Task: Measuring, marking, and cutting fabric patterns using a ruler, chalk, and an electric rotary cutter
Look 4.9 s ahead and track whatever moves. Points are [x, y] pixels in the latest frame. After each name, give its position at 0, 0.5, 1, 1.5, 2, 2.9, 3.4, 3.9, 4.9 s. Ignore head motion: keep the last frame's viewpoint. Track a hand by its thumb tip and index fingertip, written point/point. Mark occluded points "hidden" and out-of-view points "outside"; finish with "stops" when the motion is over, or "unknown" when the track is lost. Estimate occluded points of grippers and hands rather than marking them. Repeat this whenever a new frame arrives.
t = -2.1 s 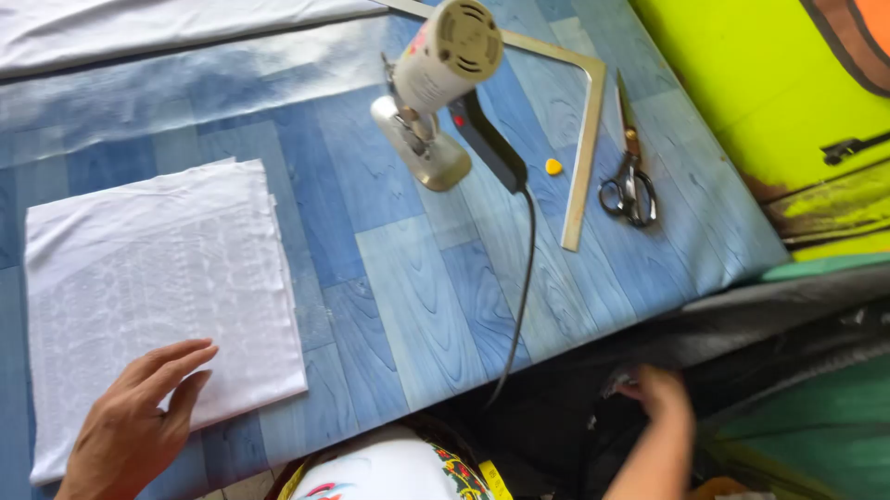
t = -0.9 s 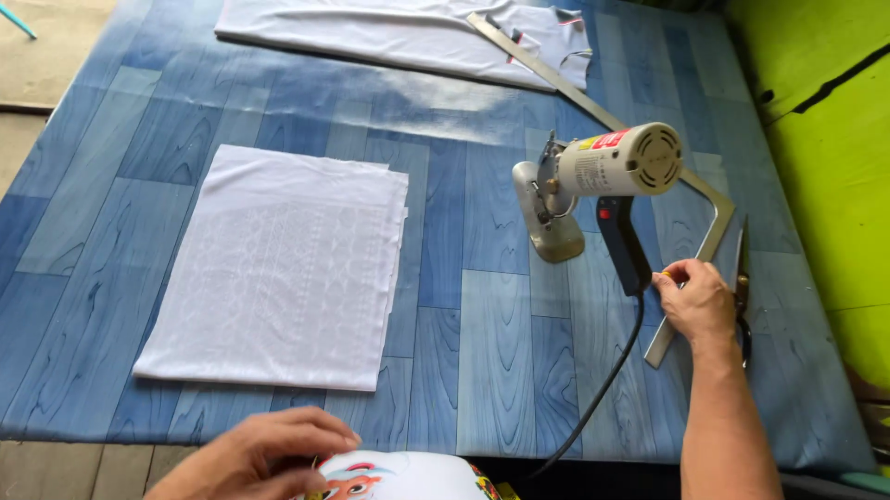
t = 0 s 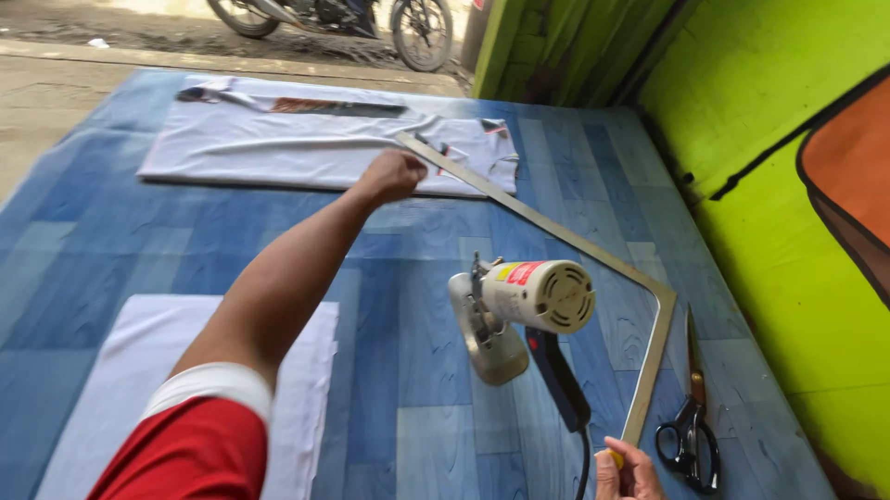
yellow tailor's chalk: [616, 457] [601, 484] hidden hidden hidden hidden hidden outside outside
L-shaped metal ruler: [563, 232] [563, 232] [563, 232] [542, 215] [464, 260] [237, 391] [271, 381] [266, 376] [258, 379]
small white fabric pattern piece with dark and red stripes: [439, 153] [418, 204] [391, 266] [418, 428] [420, 415] stops
left hand: [424, 171]/[430, 173] [455, 148]/[448, 149] [372, 256]/[396, 261] outside/[429, 452] outside outside outside outside outside
right hand: [603, 452]/[607, 440] [590, 474]/[596, 462] [692, 394]/[682, 389] [647, 303]/[665, 314] unknown

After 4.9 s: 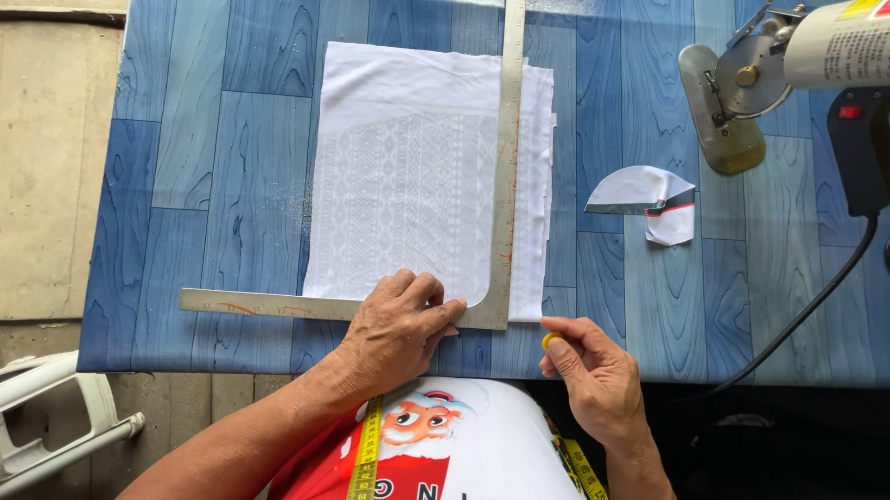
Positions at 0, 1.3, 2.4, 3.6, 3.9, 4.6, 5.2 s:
yellow tailor's chalk: [551, 340] hidden hidden outside outside [627, 317] [580, 327]
L-shaped metal ruler: [509, 139] [514, 120] [617, 99] outside outside stops
small white fabric pattern piece with dark and red stripes: [648, 203] [648, 203] [648, 203] [648, 203] [660, 195] [473, 200] [397, 123]
left hand: [452, 323]/[461, 307] [498, 313]/[502, 225] [582, 325]/[593, 273] [604, 190]/[601, 181] [622, 168]/[626, 172] [408, 141]/[441, 148] [477, 323]/[483, 320]
right hand: [553, 344]/[544, 321] [530, 180]/[527, 178] [507, 393]/[510, 351] outside outside [633, 321]/[636, 274] [591, 330]/[585, 307]

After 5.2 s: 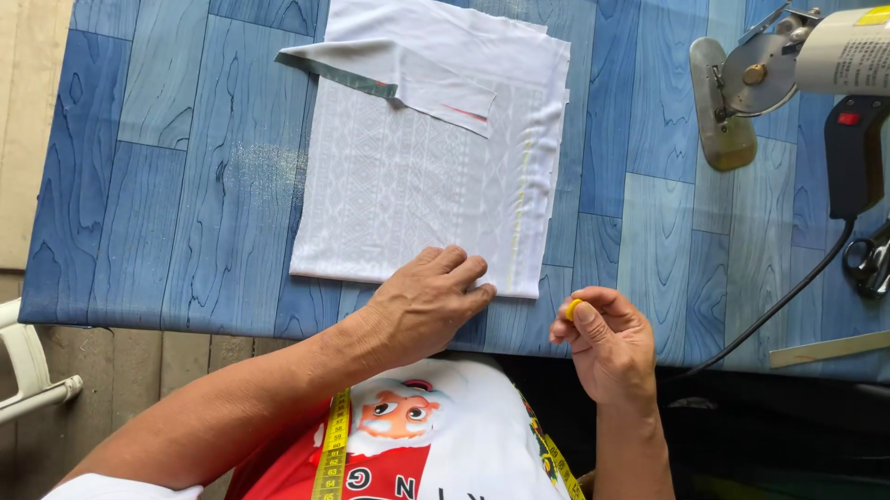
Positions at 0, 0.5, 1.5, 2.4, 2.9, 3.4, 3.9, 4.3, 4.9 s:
yellow tailor's chalk: [572, 308] [563, 299] [518, 280] [493, 209] [476, 148] [527, 186] [528, 215] [520, 245] [515, 246]
small white fabric pattern piece with dark and red stripes: [396, 83] [396, 83] [396, 83] [396, 83] [396, 83] [386, 75] [411, 72] [354, 49] [354, 49]
left hand: [472, 298]/[479, 295] [478, 306]/[489, 292] [477, 296]/[493, 284] [484, 290]/[500, 281] [480, 295]/[498, 286] [429, 124]/[440, 115] [401, 42]/[386, 47] [489, 270]/[486, 266] [494, 294]/[492, 291]
right hand: [582, 312]/[578, 289] [561, 306]/[559, 293] [519, 283]/[523, 277] [500, 210]/[497, 209] [478, 143]/[480, 145] [529, 187]/[531, 182] [534, 217]/[534, 210] [526, 249]/[521, 245] [520, 249]/[516, 240]

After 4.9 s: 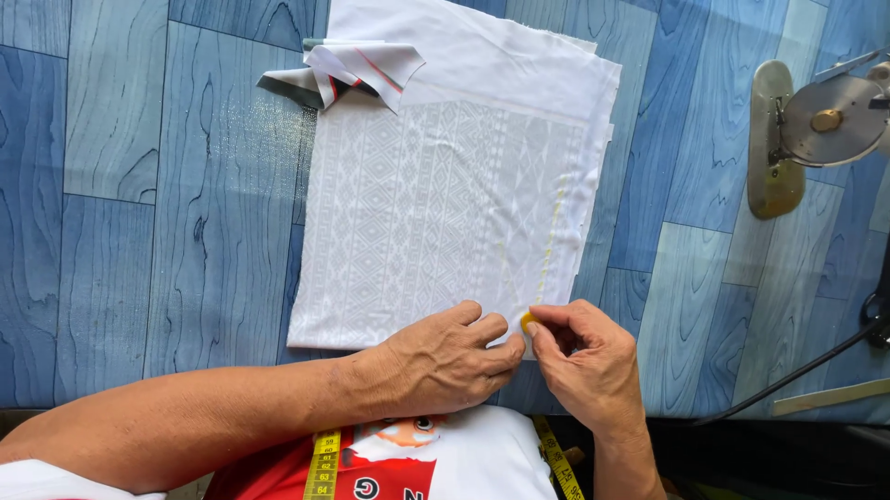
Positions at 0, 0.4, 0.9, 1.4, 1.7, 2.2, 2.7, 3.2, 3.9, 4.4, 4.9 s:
yellow tailor's chalk: [527, 321] [502, 266] [493, 179] outside [629, 195] [647, 298] [666, 326] hidden hidden hidden hidden
small white fabric pattern piece with dark and red stripes: [350, 72] [350, 72] [350, 72] [350, 72] [350, 72] [350, 72] [320, 69] [496, 392] [491, 296] [477, 232] [474, 230]
left hand: [501, 373]/[498, 364] [500, 379]/[494, 369] [497, 381]/[484, 380] [492, 355]/[503, 346] [319, 74]/[312, 24] [290, 61]/[296, 54] [339, 7]/[319, 33] [572, 433]/[557, 423] [471, 255]/[503, 235] [479, 339]/[475, 323] [480, 318]/[479, 316]
right hand: [532, 324]/[528, 314] [511, 270]/[504, 261] [497, 172]/[500, 167] outside [633, 190]/[631, 186] [656, 300]/[652, 291] [706, 306]/[685, 314] [553, 421]/[517, 349] [557, 395]/[541, 378] [509, 418]/[508, 399] [510, 413]/[513, 398]

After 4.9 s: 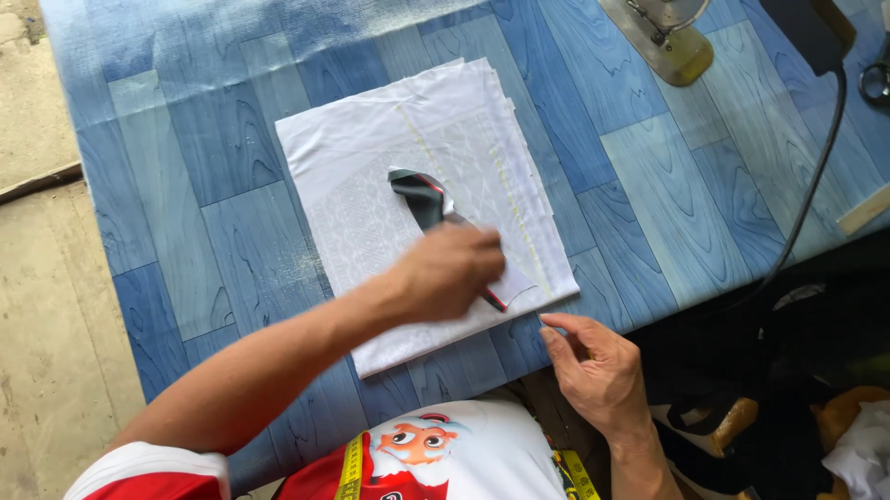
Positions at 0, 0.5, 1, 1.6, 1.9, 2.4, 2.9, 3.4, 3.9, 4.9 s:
small white fabric pattern piece with dark and red stripes: [442, 215] [454, 234] [455, 249] [479, 278] [479, 264] [494, 258] [491, 258] [492, 268] stops
left hand: [485, 276]/[484, 275] [391, 170]/[391, 168] [435, 211]/[451, 182] [451, 233]/[439, 246] [459, 218]/[444, 226] [489, 215]/[486, 221] [462, 215]/[467, 218] [463, 235]/[453, 236] [474, 234]/[462, 235] [466, 235]/[447, 237]
right hand: [546, 333]/[543, 321] [500, 299]/[501, 299] [516, 314]/[515, 312] [542, 305]/[541, 305] [532, 335]/[526, 321] [520, 304]/[516, 299] [512, 309]/[508, 303] [518, 306]/[513, 302] [525, 307]/[521, 302] [531, 305]/[534, 280]

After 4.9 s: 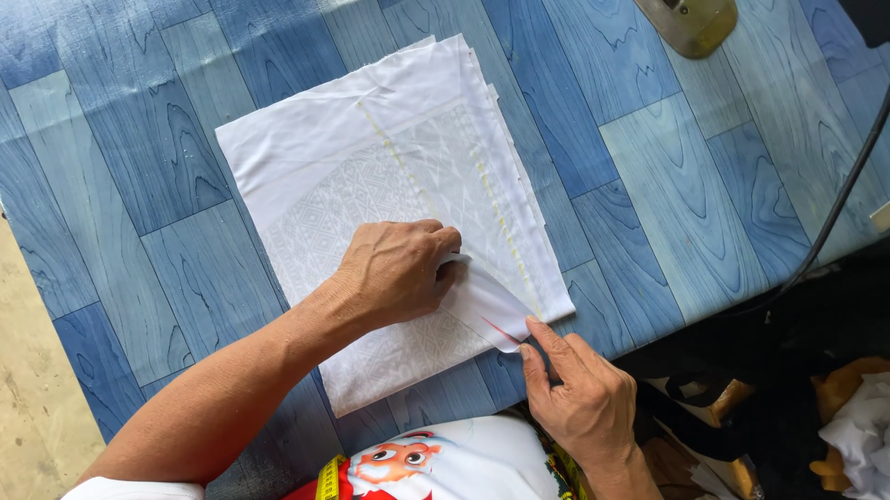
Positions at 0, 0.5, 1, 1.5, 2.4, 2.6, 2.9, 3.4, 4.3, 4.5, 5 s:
small white fabric pattern piece with dark and red stripes: [484, 299] [473, 294] [455, 280] [440, 269] [428, 255] [425, 253] [415, 242] [411, 224] [411, 231] [413, 235] [416, 242]
left hand: [454, 263]/[433, 265] [457, 259]/[437, 261] [436, 239]/[417, 245] [419, 224]/[401, 233] [403, 193]/[403, 197] [405, 195]/[403, 196] [393, 189]/[394, 177] [400, 179]/[379, 128] [391, 163]/[373, 162] stops
right hand: [528, 345]/[532, 316] [503, 299]/[487, 279] [487, 286]/[476, 271] [466, 271]/[450, 245] [444, 248]/[431, 224] [433, 239]/[421, 208] [412, 246]/[412, 203] [409, 264]/[418, 205] [421, 263]/[425, 207] [521, 183]/[501, 142] [385, 129]/[366, 122]

